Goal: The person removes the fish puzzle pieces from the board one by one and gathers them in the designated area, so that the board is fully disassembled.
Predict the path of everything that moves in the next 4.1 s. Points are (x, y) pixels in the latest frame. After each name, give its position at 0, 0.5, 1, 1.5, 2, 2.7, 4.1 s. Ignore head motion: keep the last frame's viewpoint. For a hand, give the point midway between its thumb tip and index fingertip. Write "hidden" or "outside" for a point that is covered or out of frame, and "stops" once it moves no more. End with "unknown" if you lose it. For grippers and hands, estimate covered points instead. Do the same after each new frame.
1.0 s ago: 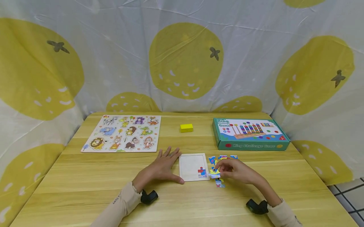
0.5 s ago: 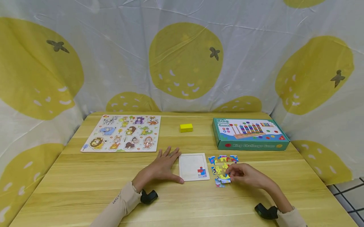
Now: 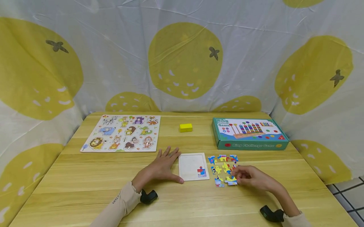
right hand: (231, 179) (232, 181) (232, 181) (232, 181) (231, 180) (211, 170) (199, 169)

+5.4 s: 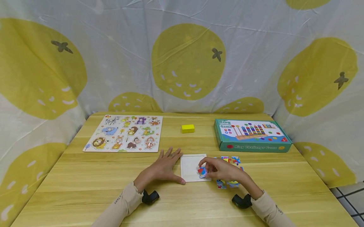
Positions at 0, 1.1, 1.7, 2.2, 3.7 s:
red and blue corner jigsaw piece: (202, 172) (226, 172) (240, 176) (246, 181) (244, 182)
right hand: (199, 173) (222, 172) (237, 175) (242, 181) (241, 183)

